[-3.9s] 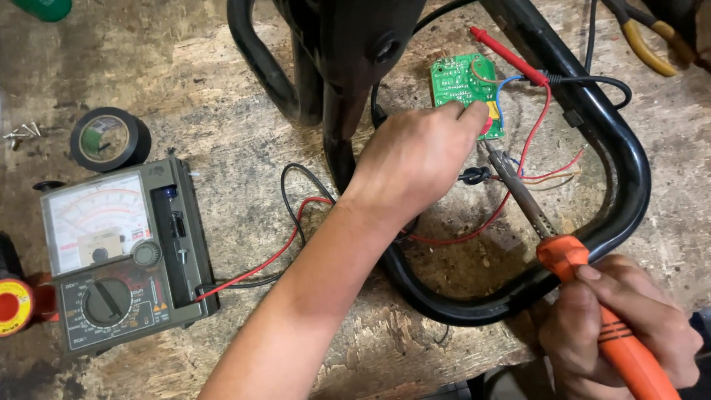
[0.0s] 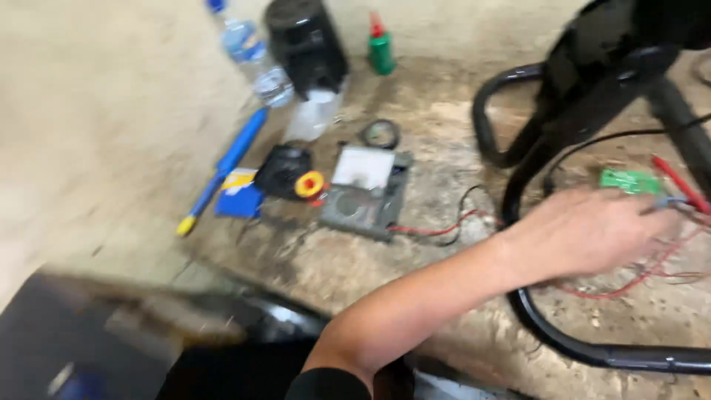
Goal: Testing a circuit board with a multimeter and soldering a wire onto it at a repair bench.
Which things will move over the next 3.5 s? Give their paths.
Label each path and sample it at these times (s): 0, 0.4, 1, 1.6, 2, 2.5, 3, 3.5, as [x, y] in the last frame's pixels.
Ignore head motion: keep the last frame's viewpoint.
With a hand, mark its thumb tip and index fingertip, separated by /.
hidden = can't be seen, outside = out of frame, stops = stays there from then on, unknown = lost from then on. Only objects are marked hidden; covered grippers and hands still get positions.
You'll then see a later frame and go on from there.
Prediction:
orange-handled soldering iron: hidden outside outside outside outside [705, 391] [667, 348] [669, 336]
orange solder wire spool: [312, 187] [314, 189] [411, 265] outside [612, 387] [594, 224] [583, 221] [592, 223]
green circuit board: [631, 183] [629, 212] stops
left hand: [651, 243]/[667, 224] [336, 185]/[304, 185] [438, 286]/[421, 265] outside outside/[602, 383] [612, 235]/[630, 203] [591, 224]/[600, 197] [595, 227]/[595, 207]

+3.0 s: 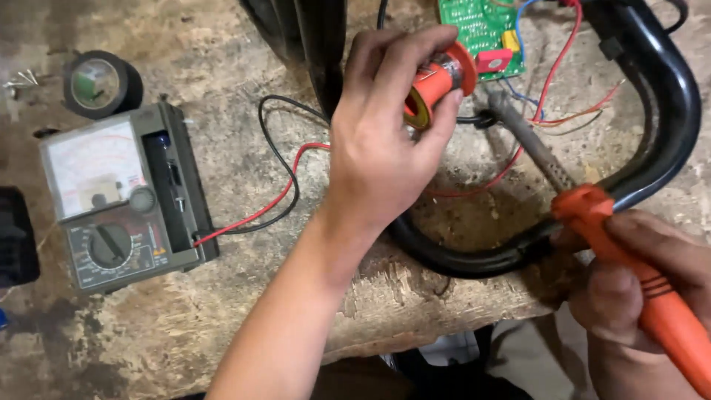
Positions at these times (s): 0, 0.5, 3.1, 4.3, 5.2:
orange-handled soldering iron: [587, 216] [582, 195] hidden hidden hidden
orange solder wire spool: [438, 83] [449, 80] [105, 322] stops
green circuit board: [482, 33] [482, 33] [482, 33] [467, 34] [472, 33]
left hand: [450, 88]/[445, 36] [456, 90]/[444, 60] [382, 279]/[356, 242] [440, 82]/[449, 48] [424, 76]/[451, 44]
right hand: [610, 266]/[626, 221] [612, 236]/[616, 197] unknown

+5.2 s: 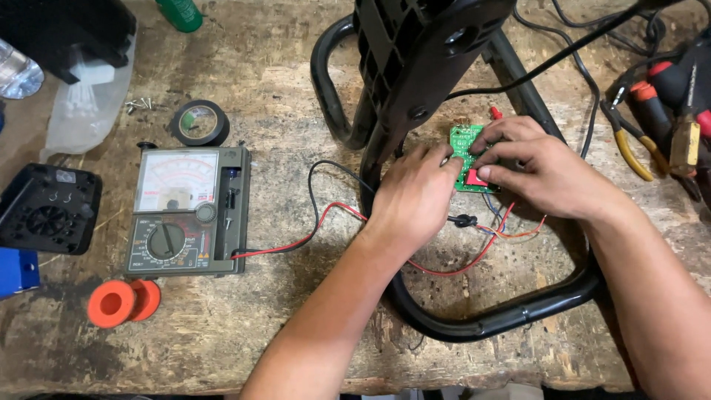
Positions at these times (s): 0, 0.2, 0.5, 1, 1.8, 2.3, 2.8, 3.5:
red multimeter probe: [497, 114] [497, 114] [497, 114] [497, 114] [497, 114] [497, 114] [497, 114] [492, 135]
left hand: [433, 180]/[454, 164] [431, 182]/[455, 162] [430, 182]/[455, 163] [439, 183]/[454, 164] [445, 186]/[456, 181] unknown

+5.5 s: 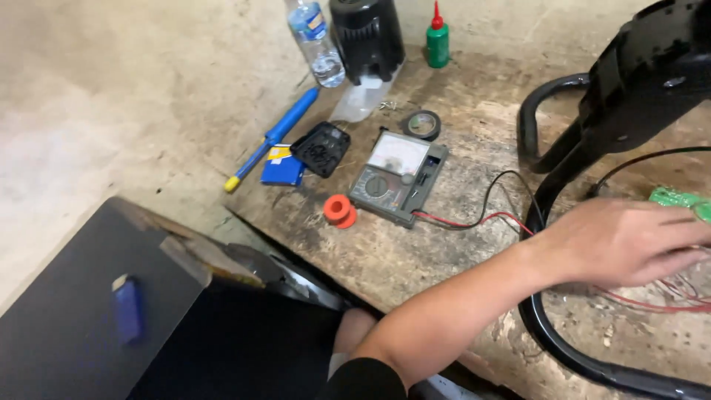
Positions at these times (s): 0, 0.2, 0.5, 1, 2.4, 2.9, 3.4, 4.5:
red multimeter probe: hidden outside outside outside outside outside outside [603, 264]
black multimeter probe: hidden hidden hidden hidden hidden [596, 291] [656, 245] [610, 240]
left hand: [700, 260]/outside [628, 268]/[647, 246] [431, 300]/[437, 289] [426, 301]/[436, 292] [579, 236]/[581, 232] [567, 290]/[580, 277] [603, 247]/[600, 224] [582, 244]/[623, 223]

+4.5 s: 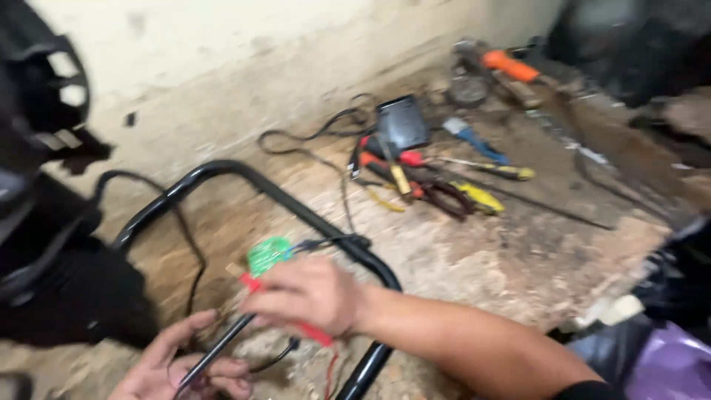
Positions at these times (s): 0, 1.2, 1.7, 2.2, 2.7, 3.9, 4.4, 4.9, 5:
red multimeter probe: [287, 310] [375, 262] [359, 277] [317, 299] [320, 294] [323, 276] [320, 289] stops
black multimeter probe: [217, 347] [192, 355] [176, 353] [243, 344] [238, 328] [252, 317] [261, 313] [252, 321] [250, 322]
left hand: [195, 380]/[214, 322] [213, 338]/[194, 311] [194, 338]/[196, 309] [256, 330]/[255, 308] [253, 319]/[251, 295] [257, 319]/[255, 293] [267, 317]/[264, 303] [271, 321]/[270, 318] [269, 320]/[267, 317]
right hand: [254, 322]/[246, 304] [349, 236]/[329, 230] [331, 298]/[308, 272] [289, 317]/[271, 276] [288, 310]/[279, 287] [296, 300]/[300, 286] [292, 307]/[295, 287] [299, 313]/[298, 276] [296, 312]/[294, 276]

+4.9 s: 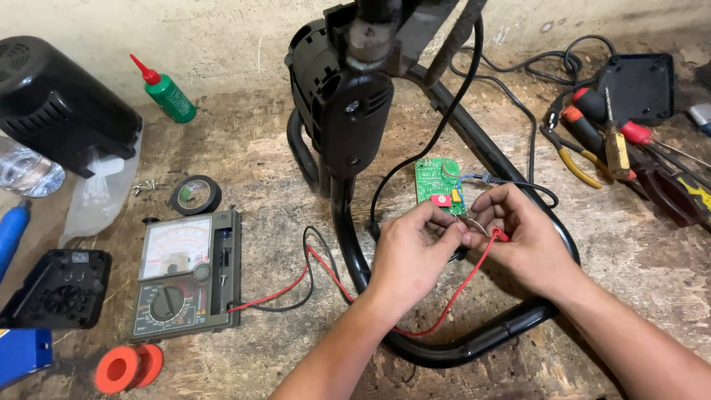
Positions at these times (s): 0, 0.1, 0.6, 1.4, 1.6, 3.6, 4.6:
red multimeter probe: [500, 234] [500, 233] [530, 214] [543, 201] [528, 204] hidden hidden
black multimeter probe: [435, 229] [434, 229] [413, 220] [406, 221] [407, 222] hidden [401, 216]
left hand: [458, 236]/[454, 234] [455, 235]/[452, 232] [438, 223]/[435, 224] [429, 221]/[429, 225] [430, 222]/[429, 224] [428, 223]/[426, 211] [429, 214]/[429, 212]
right hand: [464, 242]/[475, 206] [463, 240]/[473, 205] [505, 206]/[507, 201] [547, 196]/[543, 177] [526, 203]/[528, 158] [504, 208]/[497, 205] [471, 194]/[492, 206]

